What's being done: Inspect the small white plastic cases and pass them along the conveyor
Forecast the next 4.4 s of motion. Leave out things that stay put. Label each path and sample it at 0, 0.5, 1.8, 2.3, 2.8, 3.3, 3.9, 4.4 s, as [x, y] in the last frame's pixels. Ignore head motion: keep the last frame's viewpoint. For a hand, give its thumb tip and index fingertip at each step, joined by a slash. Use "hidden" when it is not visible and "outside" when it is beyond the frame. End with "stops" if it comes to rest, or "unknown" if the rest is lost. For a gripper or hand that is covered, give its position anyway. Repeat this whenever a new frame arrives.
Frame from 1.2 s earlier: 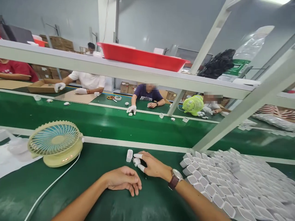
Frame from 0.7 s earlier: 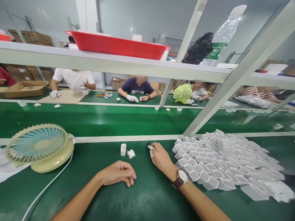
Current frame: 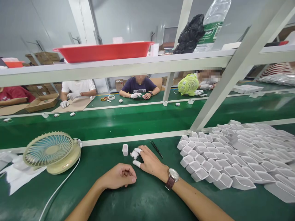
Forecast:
white plastic charger case: [125, 150] [125, 150] [129, 158] [128, 158] [127, 158] [130, 159] [130, 155] [122, 146]
small white charger insert: [135, 154] [135, 155] [135, 161] [136, 159] [136, 160] [136, 162] [135, 159] hidden
left hand: [137, 177]/[133, 177] [127, 152]/[123, 139] [130, 162]/[130, 149] [130, 162]/[130, 150] [129, 162]/[129, 149] [132, 166]/[133, 151] [131, 162]/[134, 159] [120, 147]/[120, 147]
right hand: [136, 160]/[134, 151] [140, 156]/[136, 152] [139, 163]/[135, 149] [139, 162]/[135, 149] [139, 162]/[134, 149] [136, 167]/[133, 150] [140, 161]/[134, 151] [138, 163]/[132, 162]

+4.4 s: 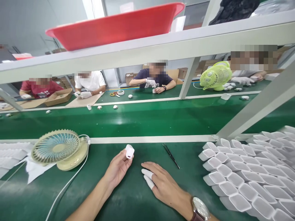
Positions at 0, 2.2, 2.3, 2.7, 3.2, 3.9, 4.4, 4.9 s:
white plastic charger case: [130, 152] [142, 130] stops
white plastic charger case: hidden [230, 190] [195, 167] [133, 150] stops
left hand: [127, 151]/[127, 150] [221, 199]/[223, 198] [190, 175]/[192, 172] [133, 154]/[134, 153] [136, 155]/[132, 143] [121, 144]/[119, 149] [129, 173]/[132, 173] [129, 174]/[135, 174]

